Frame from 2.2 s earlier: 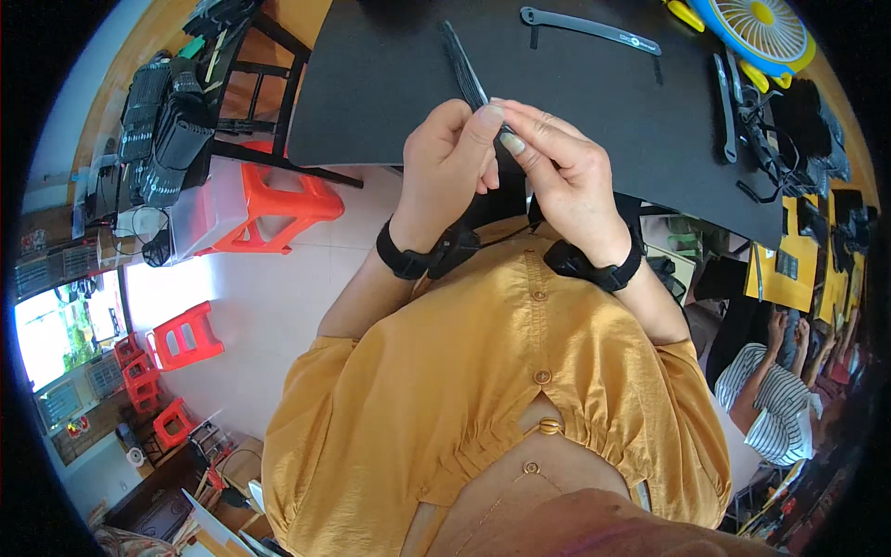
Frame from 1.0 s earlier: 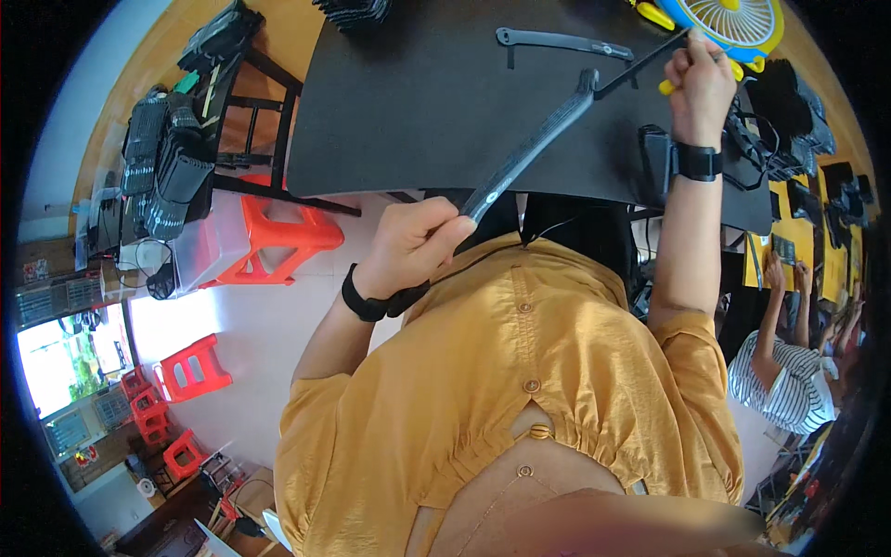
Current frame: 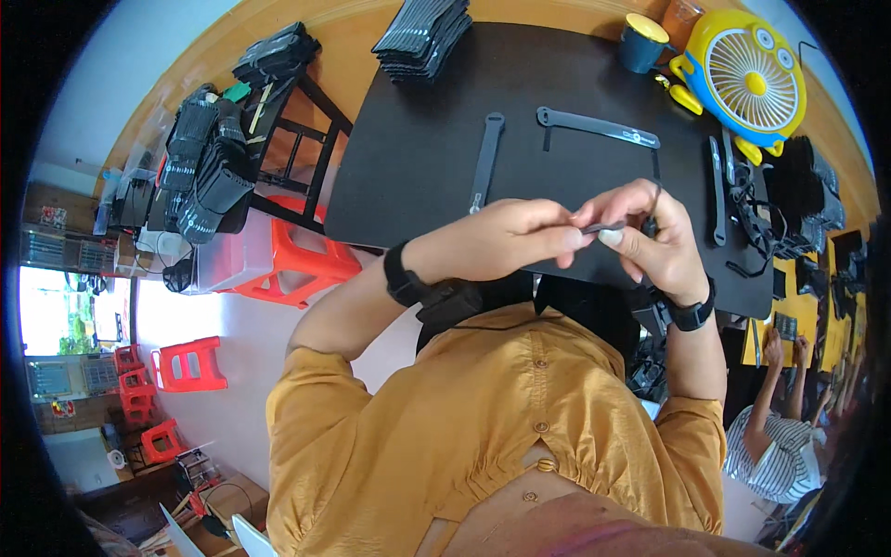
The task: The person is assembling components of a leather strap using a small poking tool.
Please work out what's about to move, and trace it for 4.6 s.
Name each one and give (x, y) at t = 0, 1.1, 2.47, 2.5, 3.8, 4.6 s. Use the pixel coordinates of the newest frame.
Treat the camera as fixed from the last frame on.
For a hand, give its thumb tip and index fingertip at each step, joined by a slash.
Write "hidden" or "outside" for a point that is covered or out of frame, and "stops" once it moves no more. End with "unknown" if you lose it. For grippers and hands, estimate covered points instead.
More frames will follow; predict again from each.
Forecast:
yellow-handled poking tool: (650, 223) (684, 169) (687, 169) (686, 169) (576, 197) (555, 228)
bundle of black straps: (486, 163) (486, 163) (486, 163) (486, 163) (540, 179) (517, 160)
black strap with white logo: (592, 228) (602, 136) stops
left hand: (573, 231)/(577, 231) (547, 128)/(538, 136) (537, 95)/(527, 97) (533, 87)/(522, 91) (527, 224)/(547, 230) (517, 172)/(542, 189)
right hand: (615, 229)/(613, 215) (660, 157)/(661, 166) (665, 140)/(666, 148) (665, 139)/(666, 147) (557, 172)/(536, 171) (559, 239)/(557, 226)

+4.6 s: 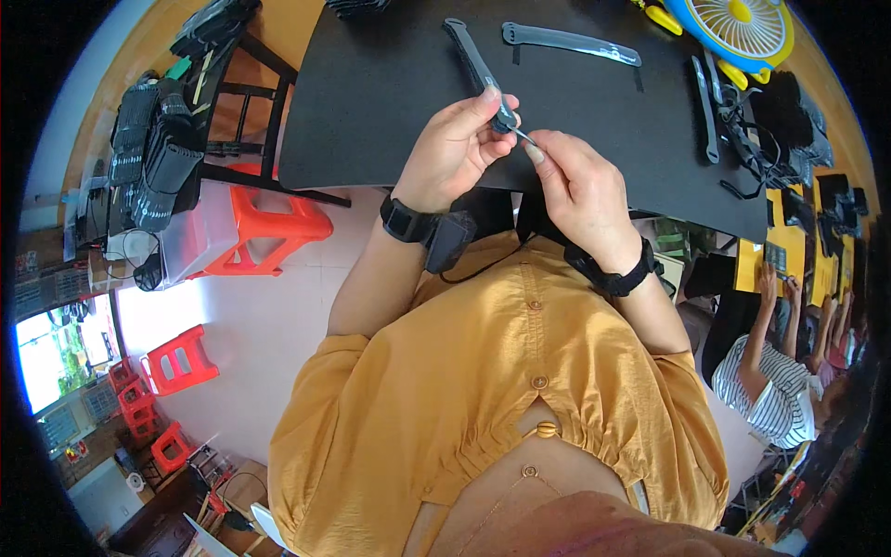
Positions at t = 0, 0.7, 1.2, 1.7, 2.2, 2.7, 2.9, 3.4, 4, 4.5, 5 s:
yellow-handled poking tool: (532, 143) (531, 145) (537, 149) (526, 146) (515, 143) (511, 143) (510, 143) (549, 150) (537, 149) (531, 153) (530, 153)
bundle of black straps: (480, 74) (472, 78) (472, 80) (466, 79) (471, 78) (464, 86) (448, 90) (469, 90) (459, 101) (460, 107) (466, 109)
left hand: (482, 88)/(512, 104) (478, 90)/(508, 106) (487, 92)/(506, 110) (492, 103)/(495, 133) (480, 111)/(495, 135) (477, 116)/(485, 152) (473, 114)/(485, 149) (478, 123)/(490, 156) (489, 140)/(492, 170) (476, 139)/(478, 177) (468, 149)/(469, 187)
right hand: (538, 155)/(534, 141) (539, 158)/(532, 142) (539, 159)/(527, 124) (540, 150)/(516, 120) (523, 157)/(503, 125) (524, 159)/(500, 126) (513, 154)/(494, 121) (512, 141)/(504, 121) (507, 142)/(509, 134) (497, 143)/(503, 135) (487, 142)/(485, 129)

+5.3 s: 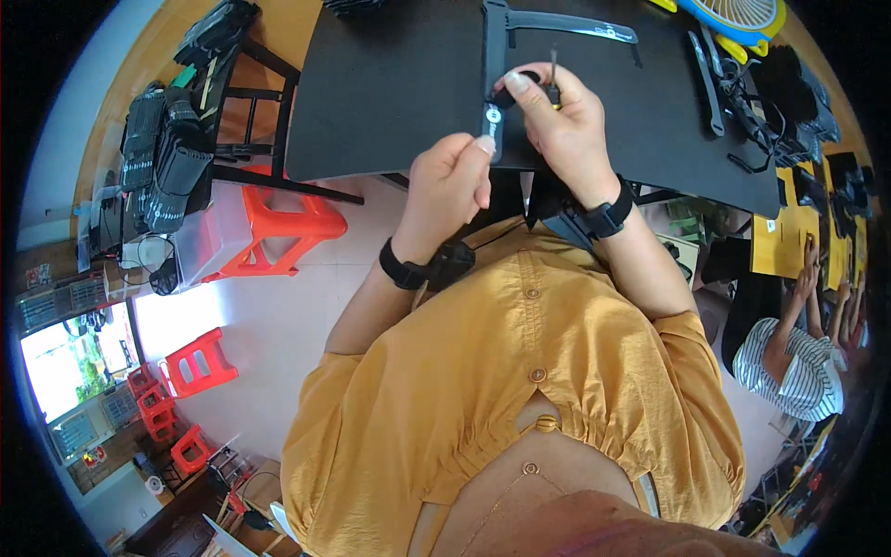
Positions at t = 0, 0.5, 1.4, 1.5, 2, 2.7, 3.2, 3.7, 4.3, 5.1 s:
yellow-handled poking tool: (554, 95) (605, 85) (696, 80) (690, 74) (664, 55) (669, 60) (662, 61) (625, 75) (557, 105) (617, 161)
bundle of black straps: (494, 77) (519, 110) (470, 79) (470, 79) (470, 79) (470, 79) (470, 79) (470, 79) (465, 75) (473, 80)
black strap with white logo: (503, 92) (623, 21) (585, 62) (580, 54) (569, 29) (567, 35) (566, 34) stops
thick black strap: (707, 84) (707, 84) (707, 84) (707, 84) (707, 84) (707, 84) (707, 84) (694, 100) (678, 119) (674, 131)
left hand: (483, 142)/(482, 169) (471, 172)/(489, 169) (534, 94)/(546, 83) (524, 73)/(533, 69) (506, 29)/(498, 33) (506, 34)/(491, 42) (497, 36)/(485, 44) (498, 4)/(488, 7) (482, 103)/(445, 101) (612, 148)/(627, 139)
right hand: (511, 84)/(509, 84) outside (656, 67)/(636, 53) (655, 62)/(640, 42) (637, 46)/(635, 52) (636, 52)/(642, 62) (633, 51)/(637, 60) (640, 42)/(642, 46) (527, 106)/(531, 102) (567, 167)/(566, 153)

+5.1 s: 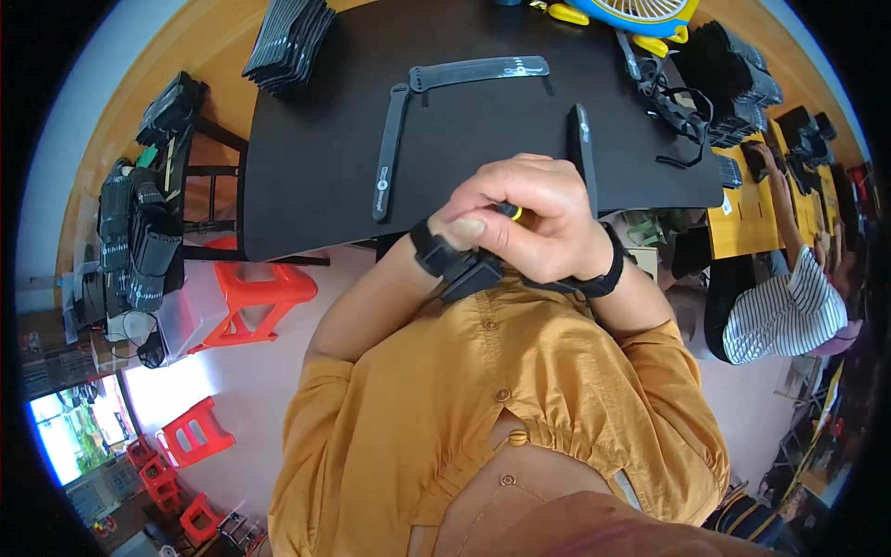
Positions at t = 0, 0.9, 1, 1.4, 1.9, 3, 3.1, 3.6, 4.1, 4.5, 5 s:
yellow-handled poking tool: (510, 212) (640, 155) (643, 143) (568, 145) (439, 163) (440, 192) (440, 193) (433, 194) (426, 199) (423, 197) (453, 199)
bundle of black straps: (390, 150) (390, 150) (390, 150) (387, 140) (402, 150) (382, 135) (381, 135) (383, 143) (364, 159) (363, 168) (372, 172)
thick black strap: (583, 156) (598, 94) (610, 94) (608, 79) stops
left hand: (522, 190)/(541, 175) (555, 139)/(553, 139) (523, 146)/(525, 135) (377, 184)/(359, 158) (403, 208)/(389, 179) (388, 165)/(420, 158) (387, 165)/(420, 158) (389, 172)/(415, 173) (396, 184)/(407, 208) (387, 190)/(399, 221) (388, 204)/(397, 238)
right hand: (461, 229)/(461, 215) (622, 142)/(628, 127) (626, 127)/(634, 116) (512, 173)/(504, 155) (405, 166)/(407, 178) (449, 201)/(447, 197) (451, 203)/(449, 198) (443, 199)/(415, 172) (437, 204)/(407, 183) (433, 207)/(409, 184) (411, 205)/(404, 188)

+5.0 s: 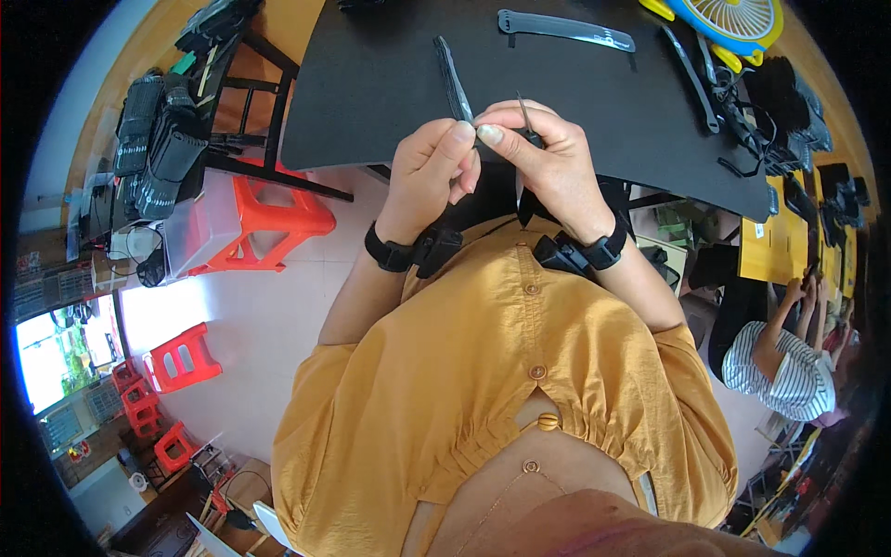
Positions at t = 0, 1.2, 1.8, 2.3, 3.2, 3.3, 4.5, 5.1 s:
yellow-handled poking tool: (533, 138) (518, 145) (532, 144) (699, 117) (686, 128) (681, 126) (670, 73) (665, 71)
bundle of black straps: (457, 88) (500, 78) (507, 76) (549, 131) (453, 56) stops
black strap with white logo: hidden hidden hidden (666, 96) (607, 125) (602, 122) (567, 49) (568, 47)
left hand: (463, 127)/(463, 166) (495, 140)/(490, 116) (496, 138)/(486, 119) (495, 168)/(499, 172) (471, 98)/(461, 57) (494, 111)/(494, 60) (507, 37)/(493, 47) (504, 37)/(489, 46)
right hand: (488, 133)/(482, 115) (475, 152)/(458, 112) (494, 133)/(480, 107) (728, 87)/(716, 74) (722, 102)/(680, 86) (712, 97)/(669, 83) (638, 63)/(642, 73) (633, 61)/(638, 72)

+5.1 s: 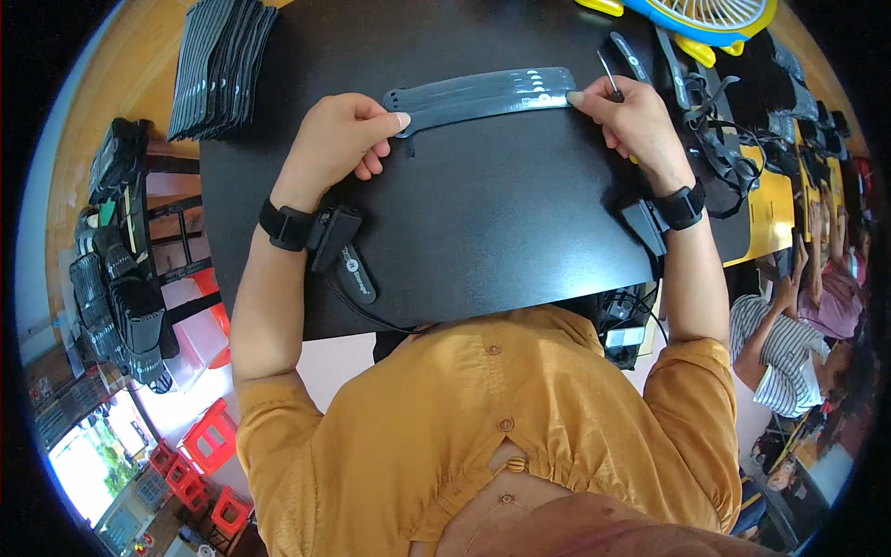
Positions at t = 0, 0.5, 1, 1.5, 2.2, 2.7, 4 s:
yellow-handled poking tool: (620, 100) (542, 139) (445, 197) (356, 260) (411, 280) (462, 254) (429, 296)
bundle of black straps: (345, 259) (345, 259) (345, 259) (329, 235) (368, 256) (382, 242) (342, 248)
left hand: (404, 118)/(391, 132) (404, 113)/(387, 125) (286, 171)/(295, 178) (309, 267)/(326, 262) (382, 273)/(407, 262) (399, 281)/(419, 256) (356, 253)/(396, 235)
right hand: (577, 96)/(585, 105) (578, 91)/(586, 95) (516, 192)/(515, 161) (370, 277)/(360, 248) (399, 295)/(387, 253) (427, 266)/(428, 234) (433, 299)/(430, 309)

